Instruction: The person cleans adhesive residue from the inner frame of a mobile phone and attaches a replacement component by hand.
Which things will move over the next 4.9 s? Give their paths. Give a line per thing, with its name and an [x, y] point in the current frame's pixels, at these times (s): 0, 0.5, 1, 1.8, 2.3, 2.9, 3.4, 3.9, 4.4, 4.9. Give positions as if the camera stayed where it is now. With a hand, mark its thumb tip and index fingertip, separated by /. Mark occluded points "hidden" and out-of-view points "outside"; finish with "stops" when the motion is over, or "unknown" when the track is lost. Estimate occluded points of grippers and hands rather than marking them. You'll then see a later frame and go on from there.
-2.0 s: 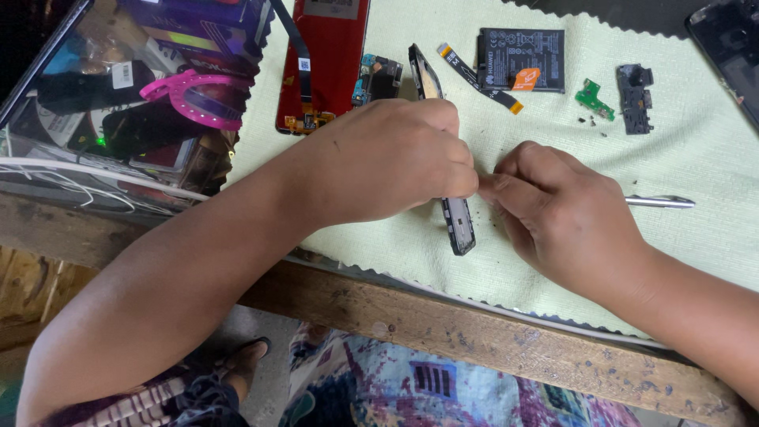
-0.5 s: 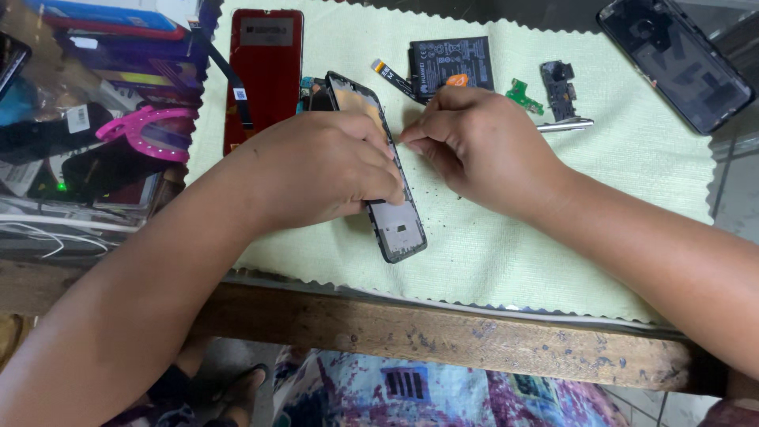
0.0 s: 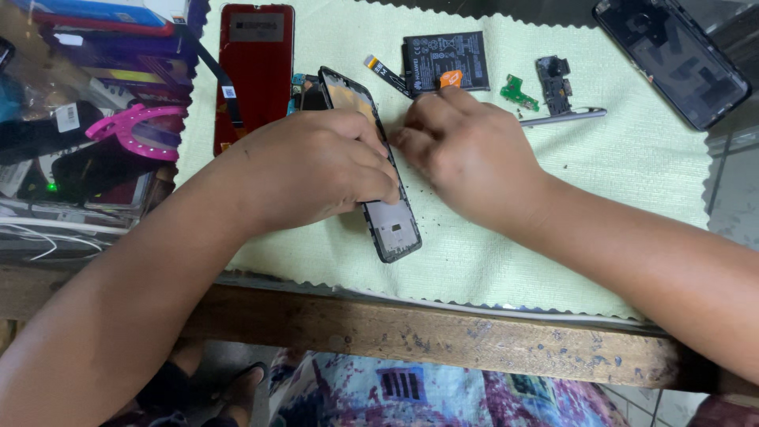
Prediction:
silver utility knife: [528, 122] [532, 128] [532, 121] [544, 127] [546, 130] [546, 124] [545, 127] [541, 137] [547, 129] [566, 137]
right hand: [418, 153]/[401, 135] [416, 149]/[401, 136] [413, 149]/[397, 142] [410, 142]/[398, 133] [409, 140]/[398, 134] [407, 146]/[397, 138] [406, 148]/[396, 139] [403, 143]/[397, 136] [413, 161]/[403, 155] [415, 141]/[406, 138]

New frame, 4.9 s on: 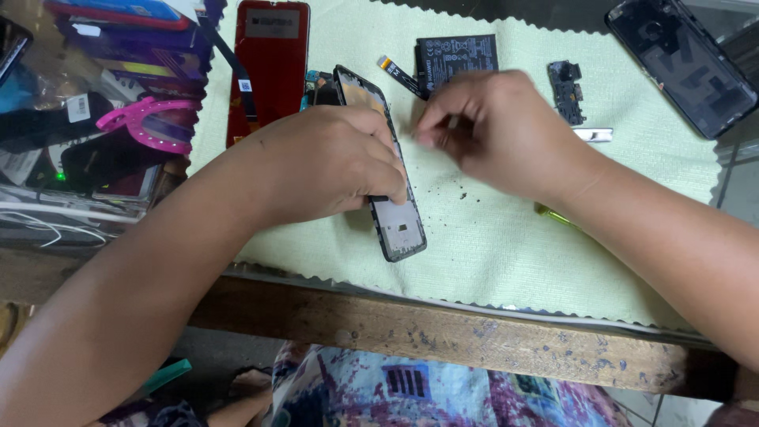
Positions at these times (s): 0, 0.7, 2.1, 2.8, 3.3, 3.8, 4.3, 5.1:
phone inner frame: [379, 164] [381, 159] [395, 165] [404, 177] [377, 147] stops
silver utility knife: [578, 135] [546, 131] [478, 125] [585, 86] [586, 167] [475, 187] [574, 163] [550, 169]
left hand: [368, 209]/[402, 198] [370, 207]/[405, 194] [397, 208]/[395, 204] [396, 225]/[408, 222] [368, 188]/[393, 189] [375, 188]/[395, 187] [367, 185]/[392, 186] [372, 177]/[383, 183]
right hand: [426, 137]/[418, 134] [418, 144]/[411, 127] [439, 147]/[443, 133] [434, 116]/[446, 101] [491, 231]/[438, 208] [485, 201]/[460, 176] [453, 193]/[429, 182] [428, 189]/[418, 179]

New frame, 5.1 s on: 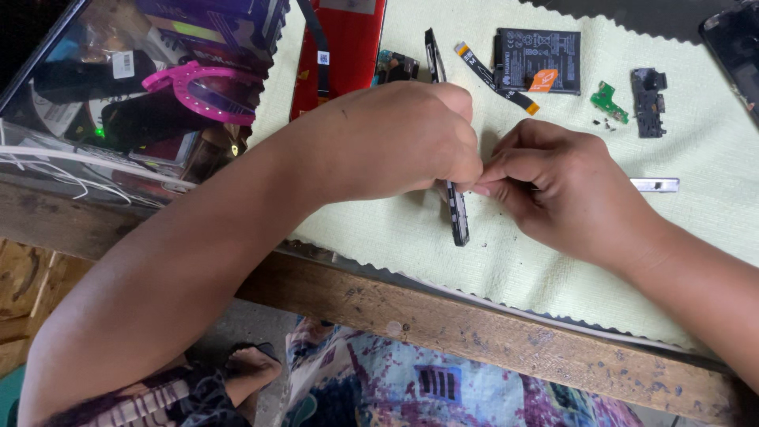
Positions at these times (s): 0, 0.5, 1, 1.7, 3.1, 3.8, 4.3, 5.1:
silver utility knife: [634, 185] [632, 196] [633, 191] [632, 197] [637, 201] [634, 197] [638, 205] [641, 222]
right hand: [489, 190]/[481, 179] [488, 196]/[478, 187] [488, 200]/[476, 192] [493, 195]/[478, 187] [481, 199]/[476, 188] [490, 225]/[477, 215] [489, 209]/[486, 194] [510, 243]/[481, 223]

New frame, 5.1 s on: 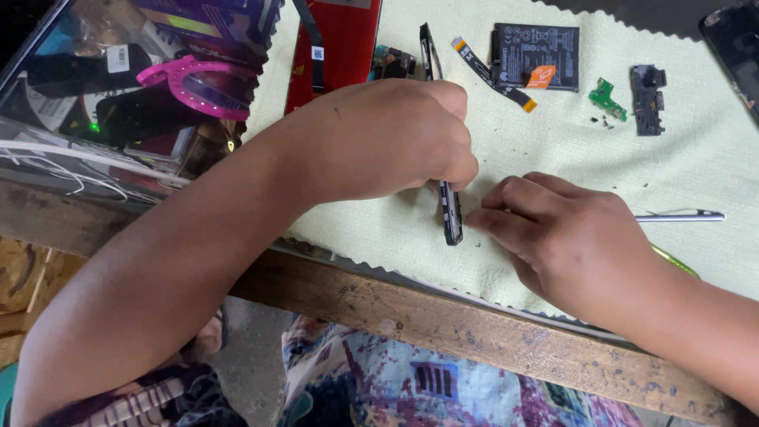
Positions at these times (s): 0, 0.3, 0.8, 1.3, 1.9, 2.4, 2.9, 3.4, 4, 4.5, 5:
phone inner frame: [441, 135] [441, 136] [443, 136] [443, 136] [440, 138] [437, 137] [437, 135] [438, 135] [469, 116] [468, 91] [538, 82]
silver utility knife: [640, 218] [559, 195] [638, 195] [633, 200] [630, 203] [628, 210] [629, 211] [637, 220] [533, 187] [539, 288] [588, 122]
left hand: [428, 169]/[440, 181] [426, 169]/[433, 185] [430, 168]/[427, 183] [434, 172]/[442, 183] [423, 166]/[429, 180] [424, 174]/[431, 181] [420, 173]/[427, 182] [422, 168]/[431, 183] [454, 184]/[420, 189] [474, 155]/[466, 144] [485, 184]/[548, 159]
right hand: [507, 240]/[478, 220] [497, 212]/[482, 200] [487, 213]/[476, 202] [486, 196]/[477, 189] [480, 206]/[475, 195] [487, 223]/[476, 213] [487, 225]/[477, 214] [470, 242]/[462, 234] [502, 242]/[505, 194] [499, 305]/[459, 290] [534, 161]/[530, 151]

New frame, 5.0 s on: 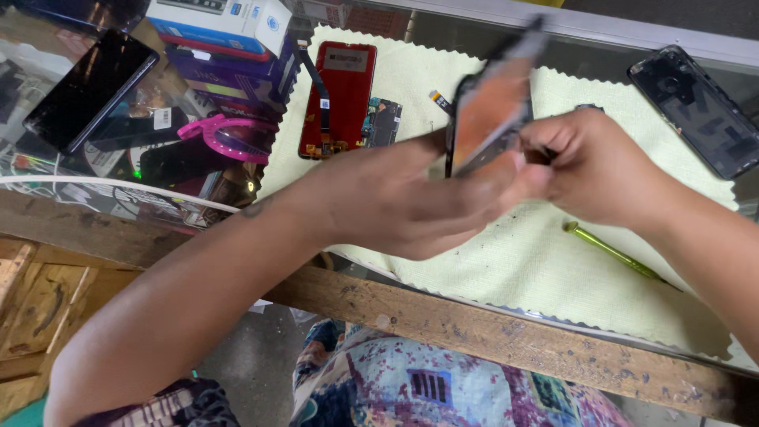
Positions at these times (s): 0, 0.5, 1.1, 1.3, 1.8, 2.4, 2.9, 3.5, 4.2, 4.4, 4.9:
phone inner frame: [489, 125] [429, 153] [440, 148] [438, 144] [440, 144] [432, 153] [418, 179] [388, 168] stops
silver utility knife: [540, 154] [512, 145] [560, 173] [605, 182] [599, 179] [601, 189] [610, 188] [602, 181] [601, 182] [599, 181] [595, 172]
left hand: [457, 204]/[502, 182] [424, 253]/[473, 128] [445, 244]/[458, 157] [446, 232]/[466, 123] [449, 225]/[462, 116] [447, 241]/[461, 153] [434, 263]/[456, 184] [413, 247]/[445, 174] [412, 242]/[444, 175] [409, 242]/[443, 172] [404, 244]/[440, 177]
right hand: [501, 187]/[497, 180] [475, 192]/[469, 180] [501, 176]/[491, 145] [497, 196]/[477, 177] [484, 187]/[474, 176] [497, 197]/[471, 184] [492, 208]/[476, 194] [484, 201]/[473, 190] [483, 197]/[477, 191] [482, 197]/[475, 189] [494, 201]/[477, 195]

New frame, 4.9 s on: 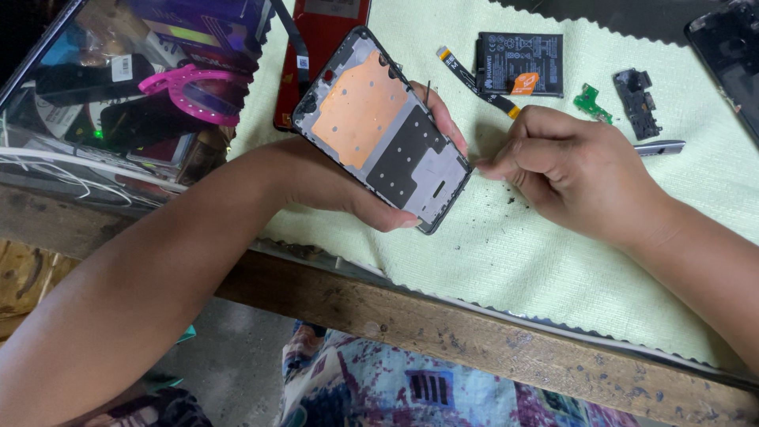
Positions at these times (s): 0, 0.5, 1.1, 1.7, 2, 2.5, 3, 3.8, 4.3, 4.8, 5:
phone inner frame: [384, 133] [384, 132] [384, 131] [387, 132] [386, 131] [386, 133] [431, 115] [555, 149] [535, 182] stops
silver utility knife: [639, 149] [641, 150] [646, 149] [637, 145] [638, 144] [632, 149] [651, 131] [681, 243] [694, 177] [687, 247] [650, 247]
green screwdriver: hidden hidden hidden [646, 258] [646, 258] [646, 258] [646, 258] [646, 258] [646, 258] [687, 267] hidden
left hand: [404, 229]/[450, 151] [411, 228]/[457, 144] [411, 227]/[455, 153] [410, 225]/[455, 149] [409, 226]/[454, 149] [405, 225]/[451, 145] [418, 185]/[461, 142] [441, 265]/[444, 136] [467, 255]/[444, 166] [464, 249]/[445, 169] [462, 244]/[447, 165]
right hand: [511, 179]/[492, 172] [502, 176]/[492, 171] [508, 175]/[499, 172] [503, 181]/[495, 177] [505, 185]/[490, 178] [499, 199]/[496, 181] [562, 131]/[585, 69] [630, 115]/[630, 108] [637, 200]/[645, 191] [655, 269]/[646, 236] [598, 256]/[597, 225]

